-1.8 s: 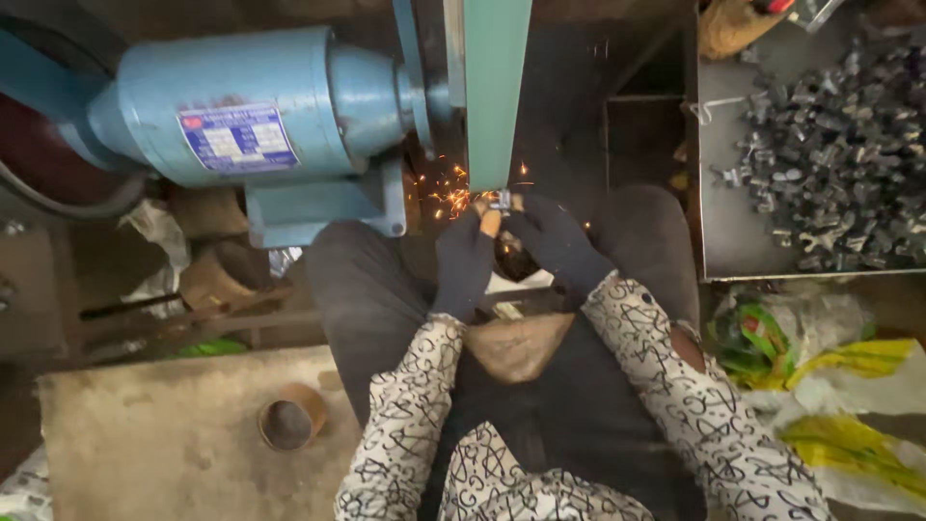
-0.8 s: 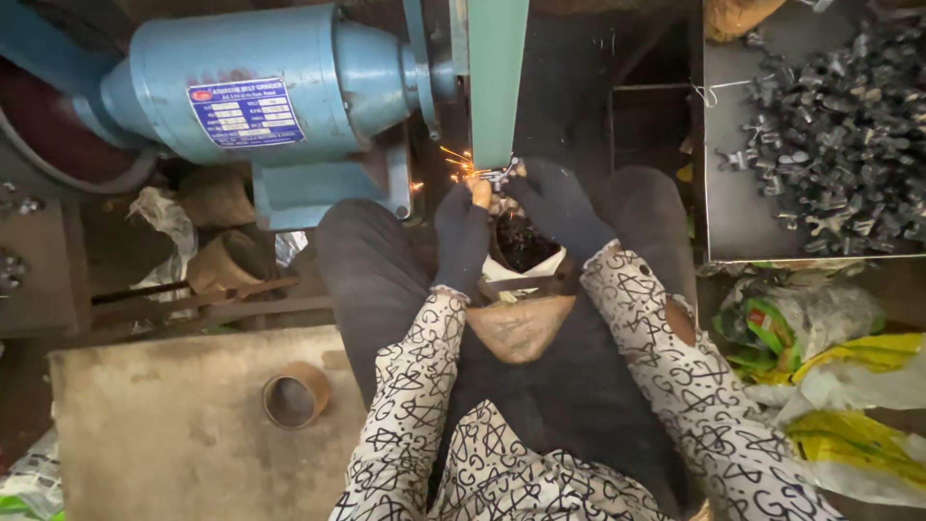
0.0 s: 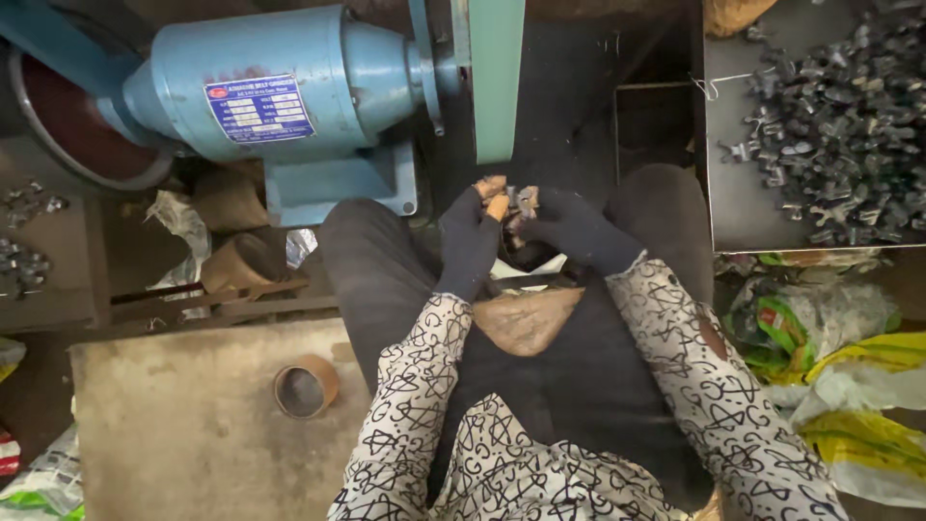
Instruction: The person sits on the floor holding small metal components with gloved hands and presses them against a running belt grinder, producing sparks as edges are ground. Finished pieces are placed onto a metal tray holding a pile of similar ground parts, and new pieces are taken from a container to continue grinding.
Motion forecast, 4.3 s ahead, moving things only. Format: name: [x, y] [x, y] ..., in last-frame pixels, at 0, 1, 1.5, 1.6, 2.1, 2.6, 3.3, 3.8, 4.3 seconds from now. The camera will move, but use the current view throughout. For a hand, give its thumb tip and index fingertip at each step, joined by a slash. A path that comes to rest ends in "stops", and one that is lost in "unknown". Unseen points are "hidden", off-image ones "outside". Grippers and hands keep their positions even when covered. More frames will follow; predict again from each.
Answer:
small metal component: hidden hidden hidden hidden [495, 176] [502, 185] [516, 178] [505, 175] [529, 177]
left hand: [501, 199]/[499, 181] [515, 220]/[513, 210] [511, 196]/[532, 198] [496, 198]/[507, 193] [491, 194]/[499, 180] [494, 193]/[498, 187] [509, 194]/[517, 194] [489, 183]/[496, 178] [514, 184]/[512, 186]
right hand: [521, 216]/[522, 214] [620, 167]/[632, 135] [545, 162]/[552, 150] [506, 196]/[511, 187] [502, 202]/[494, 205] [508, 201]/[506, 204] [523, 193]/[514, 186] [513, 185]/[508, 175] [540, 183]/[533, 177]

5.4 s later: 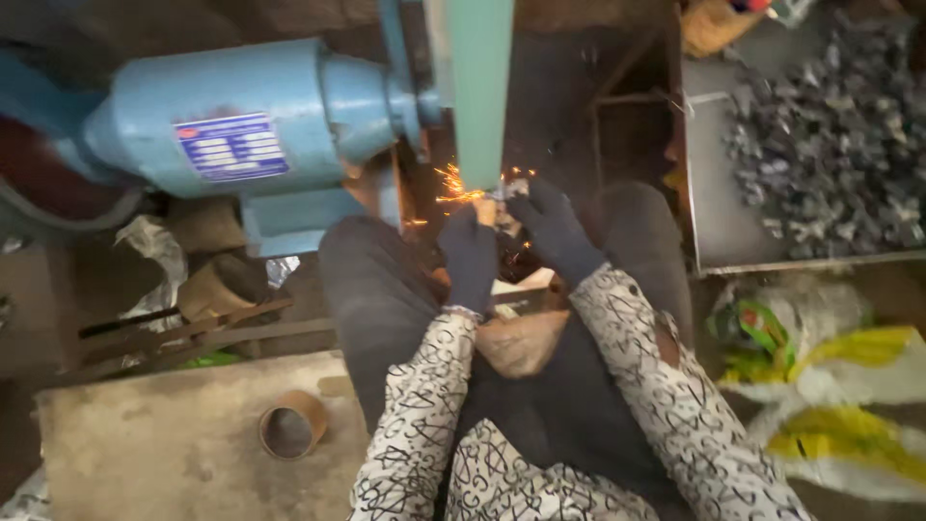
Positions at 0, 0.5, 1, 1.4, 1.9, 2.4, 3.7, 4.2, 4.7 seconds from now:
small metal component: hidden hidden hidden [485, 235] [484, 200] [492, 206] [500, 199] [508, 218] [490, 196]
left hand: [488, 208]/[484, 201] [530, 269]/[518, 254] [532, 256]/[527, 240] [472, 230]/[474, 214] [479, 213]/[485, 208] [484, 219]/[487, 212] [485, 207]/[481, 216] [491, 215]/[501, 207] [477, 206]/[481, 204]
right hand: [510, 197]/[506, 192] [716, 62]/[735, 57] [682, 86]/[695, 83] [495, 288]/[490, 261] [492, 218]/[487, 222] [500, 221]/[493, 215] [510, 206]/[511, 211] [526, 229]/[517, 204] [497, 208]/[493, 206]

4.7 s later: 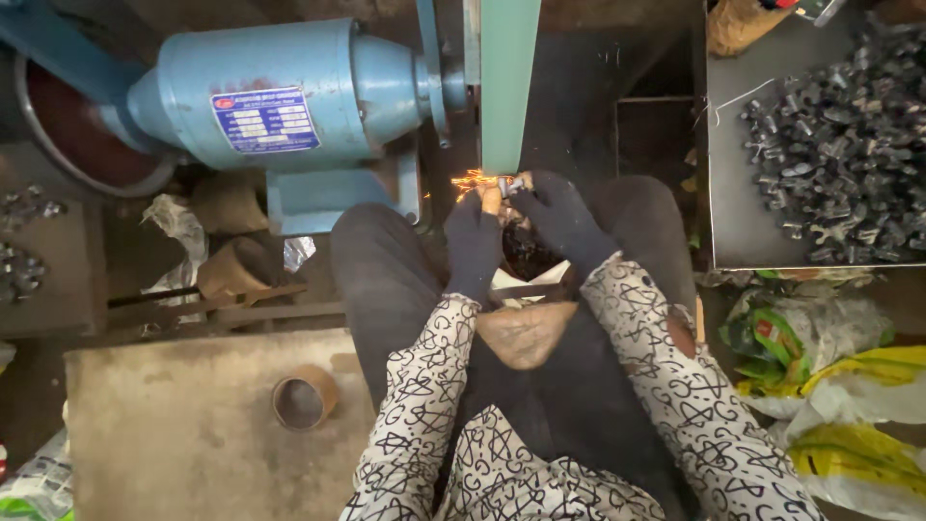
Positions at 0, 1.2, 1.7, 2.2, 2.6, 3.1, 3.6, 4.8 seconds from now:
small metal component: hidden hidden [491, 219] [502, 193] [505, 191] [518, 184] [517, 202] [536, 191]
left hand: [494, 193]/[498, 192] [543, 254]/[534, 239] [474, 210]/[484, 196] [494, 204]/[501, 193] [494, 196]/[498, 197] [508, 200]/[510, 197] [509, 206]/[514, 195] [518, 206]/[518, 199]
right hand: [514, 196]/[510, 195] [758, 98]/[761, 92] [506, 253]/[499, 235] [509, 207]/[499, 202] [508, 210]/[509, 215] [525, 199]/[518, 197] [525, 208]/[525, 201] [544, 193]/[538, 188]

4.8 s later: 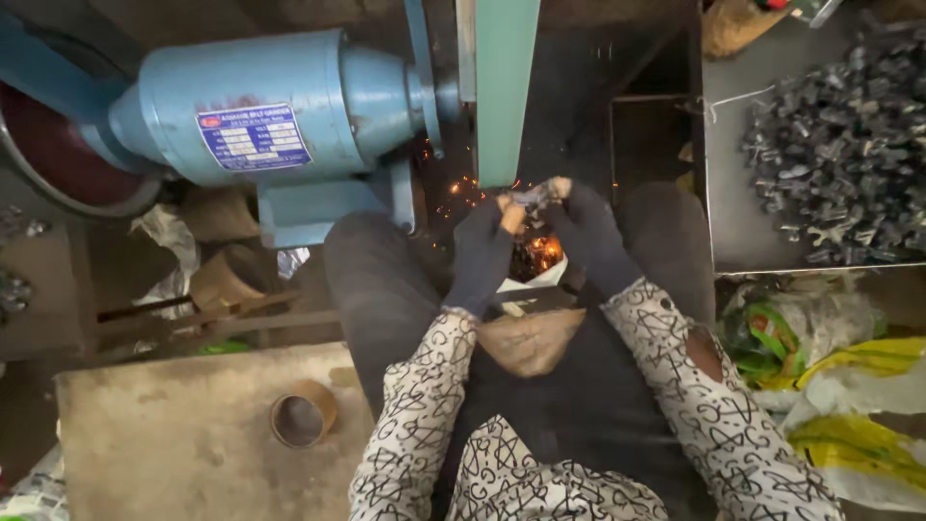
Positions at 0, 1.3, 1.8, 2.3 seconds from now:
left hand: [515, 214]/[515, 207] [498, 213]/[498, 209] [588, 286]/[601, 276] [486, 212]/[497, 206]
right hand: [541, 201]/[535, 196] [534, 201]/[531, 190] [749, 85]/[757, 77] [527, 212]/[533, 198]

